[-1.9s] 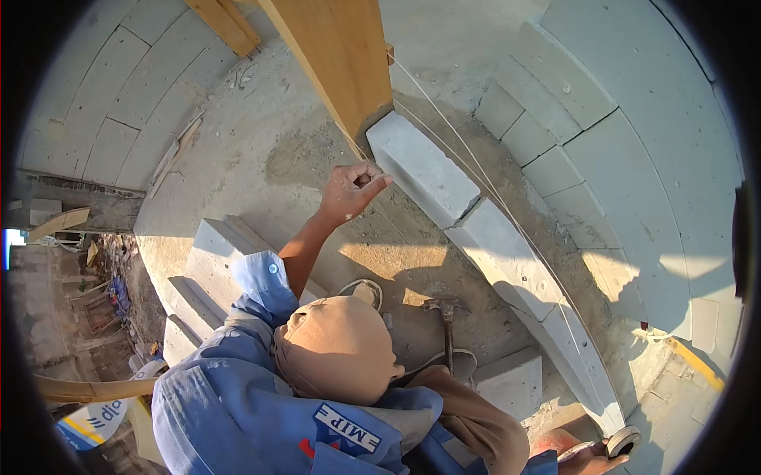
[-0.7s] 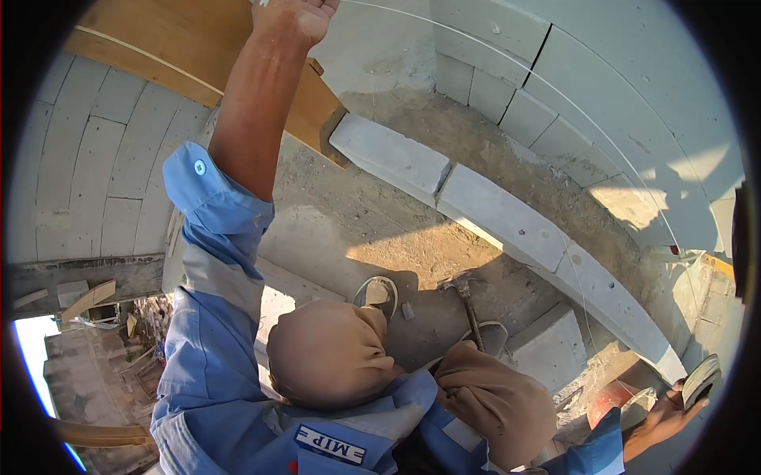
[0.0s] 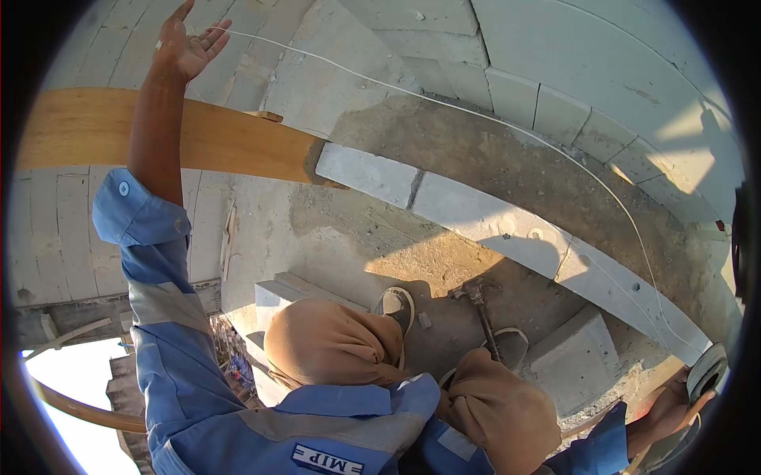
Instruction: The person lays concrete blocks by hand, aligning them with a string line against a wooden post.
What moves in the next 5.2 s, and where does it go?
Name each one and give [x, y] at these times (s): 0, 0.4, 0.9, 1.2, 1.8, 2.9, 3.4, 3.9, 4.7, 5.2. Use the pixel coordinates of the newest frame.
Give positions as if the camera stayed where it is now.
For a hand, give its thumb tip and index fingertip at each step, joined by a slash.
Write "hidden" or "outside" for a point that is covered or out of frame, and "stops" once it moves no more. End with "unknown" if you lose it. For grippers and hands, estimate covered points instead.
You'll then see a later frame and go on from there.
spool of white string: [706, 372] hidden [242, 88] [202, 121] [245, 229] outside [529, 289] [544, 309] [434, 274] [445, 255]
left hand: [187, 5]/[191, 15] [145, 12]/[151, 19] [190, 182]/[218, 163] [186, 124]/[211, 111] [243, 227]/[243, 239] [242, 174]/[243, 175] [500, 334]/[540, 229] [522, 344]/[567, 246] [380, 284]/[477, 251] [409, 318]/[462, 205]

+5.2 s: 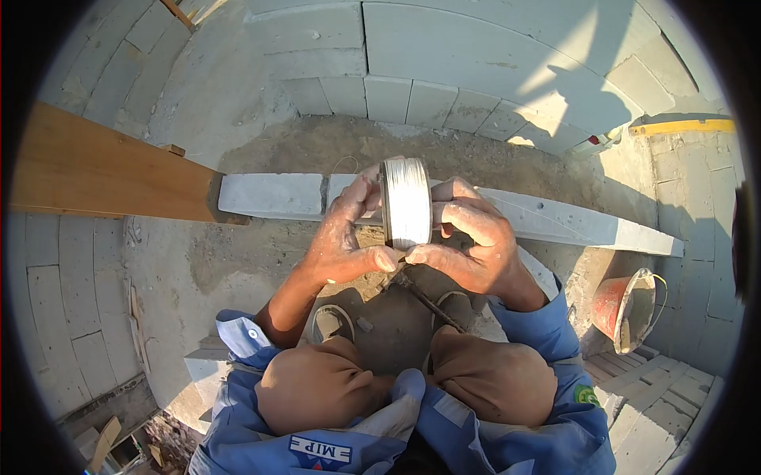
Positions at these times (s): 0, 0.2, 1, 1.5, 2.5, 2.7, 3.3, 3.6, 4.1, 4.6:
spool of white string: [405, 204] [466, 162] [441, 192] [424, 225] [475, 177] [417, 283] [517, 175] [446, 300] [501, 209] [422, 285]
left hand: [403, 263]/[395, 171] [420, 246]/[419, 220] [410, 241]/[404, 241] [406, 237]/[401, 239] [412, 251]/[412, 251] [402, 243]/[398, 242] [419, 256]/[409, 261] [415, 254]/[405, 261] [421, 269]/[409, 270] [387, 237]/[392, 256]
right hand: [414, 264]/[423, 227] [442, 212]/[452, 193] [434, 236]/[448, 225] [428, 266]/[439, 254] [474, 212]/[467, 189] [443, 312]/[453, 299] [527, 223]/[510, 195] [481, 334]/[469, 308] [509, 266]/[492, 249] [446, 311]/[452, 296]

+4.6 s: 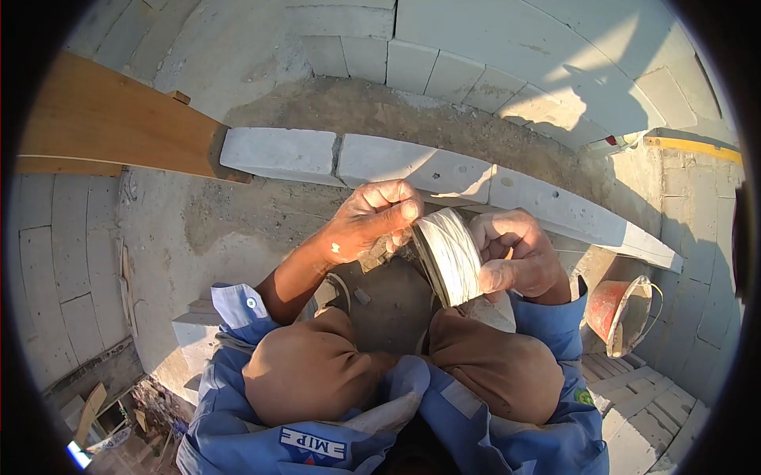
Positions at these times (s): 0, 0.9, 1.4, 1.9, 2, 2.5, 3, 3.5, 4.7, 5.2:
spool of white string: [448, 256] [387, 284] [312, 230] [262, 222] [262, 220] [261, 186] [261, 186] hidden hidden hidden
claw hammer: [420, 271] [420, 271] [420, 271] [420, 271] [420, 271] [400, 259] [515, 359] [554, 409] [630, 318] [603, 341]
left hand: [409, 201]/[410, 223] [322, 292]/[360, 246] [314, 243]/[293, 211] [227, 219]/[251, 212] [225, 220]/[247, 212] [250, 226]/[247, 249] [213, 300]/[200, 291] unknown
right hand: [472, 288]/[476, 273] [422, 316]/[400, 285] [426, 257]/[428, 230] [504, 297]/[502, 312] [470, 294]/[472, 296] [408, 280]/[416, 264] [507, 378]/[502, 377] [551, 410]/[542, 417] [645, 315]/[636, 317] [605, 337]/[610, 337]

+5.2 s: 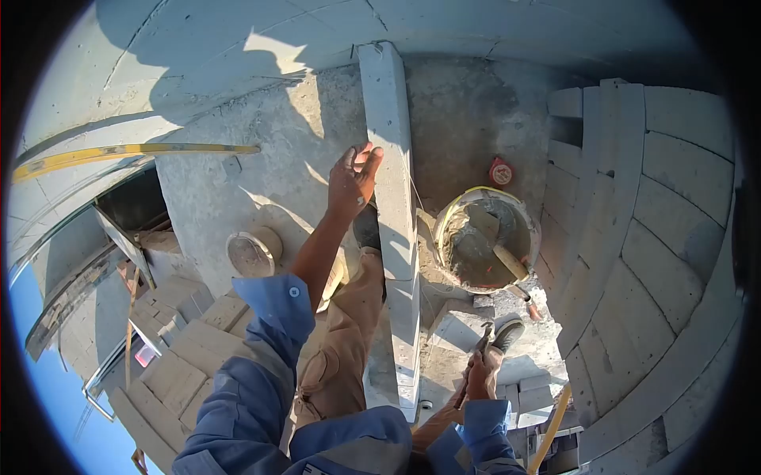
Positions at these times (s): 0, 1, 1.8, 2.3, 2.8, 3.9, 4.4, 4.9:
claw hammer: [482, 348] [445, 337] [443, 324] [446, 311] [438, 304] [304, 75] [308, 87] [311, 86]
nail tied to string: hidden [359, 50] [372, 89] [315, 64] [310, 50] [294, 16] [298, 17] [301, 18]
left hand: [380, 153]/[370, 145] [361, 72]/[360, 70] [363, 86]/[372, 90] [307, 63]/[315, 70] [300, 49]/[311, 57] [289, 15]/[303, 21] [288, 23]/[310, 26] [294, 29]/[311, 24]
right hand: [479, 347]/[475, 356] [440, 341]/[436, 350] [438, 331]/[434, 338] [439, 324]/[434, 331] [431, 318]/[428, 325] [303, 109]/[334, 98] [298, 116]/[334, 103] [295, 119]/[333, 107]

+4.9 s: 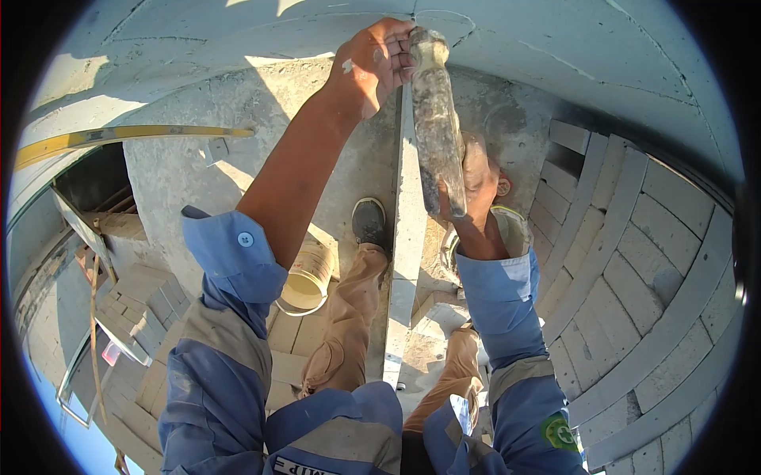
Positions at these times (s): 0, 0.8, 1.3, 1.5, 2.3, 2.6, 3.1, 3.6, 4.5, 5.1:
claw hammer: [438, 119] [425, 93] [439, 137] [429, 96] [443, 119] [428, 94] [434, 129] [458, 332] [495, 326] [499, 325]
left hand: [404, 30]/[415, 29] [368, 80]/[373, 93] [388, 94]/[395, 104] [397, 106]/[402, 104] [388, 129]/[391, 140] [388, 132]/[391, 142] [389, 146]/[389, 161] [416, 244]/[410, 262] [465, 363]/[457, 361] [490, 387]/[482, 386]
right hand: [421, 153]/[444, 142] [419, 131]/[442, 128] [424, 151]/[444, 139] [420, 138]/[444, 134] [430, 145]/[443, 137] [428, 128]/[444, 131] [424, 178]/[432, 170] [458, 352]/[467, 358] [509, 372]/[507, 366] [490, 395]/[485, 393]

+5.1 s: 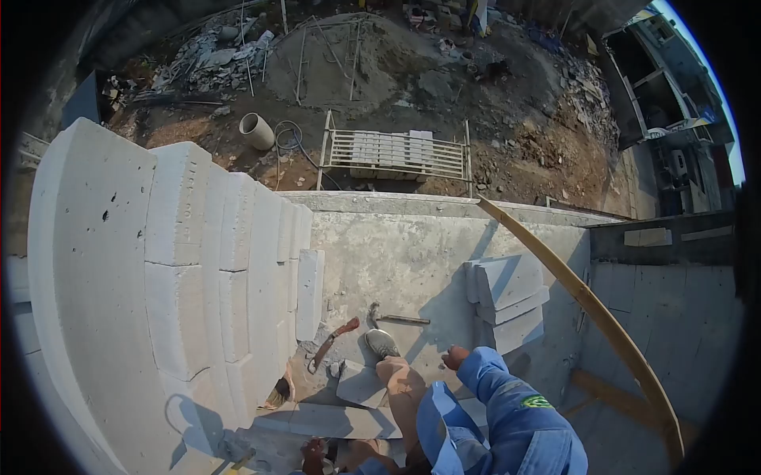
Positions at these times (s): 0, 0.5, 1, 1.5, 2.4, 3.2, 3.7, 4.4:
left hand: [311, 426]/[316, 428] [318, 429]/[323, 429] [345, 429]/[349, 429] [369, 445]/[372, 445] [434, 445]/[434, 440] [426, 433]/[428, 429] [467, 401]/[469, 399] [465, 397]/[470, 393]
right hand: [442, 356]/[451, 352] [392, 347]/[398, 343] [403, 340]/[412, 336] [388, 384]/[393, 379] [451, 360]/[456, 351] [413, 343]/[418, 333] [321, 322]/[298, 319] [301, 302]/[314, 281]

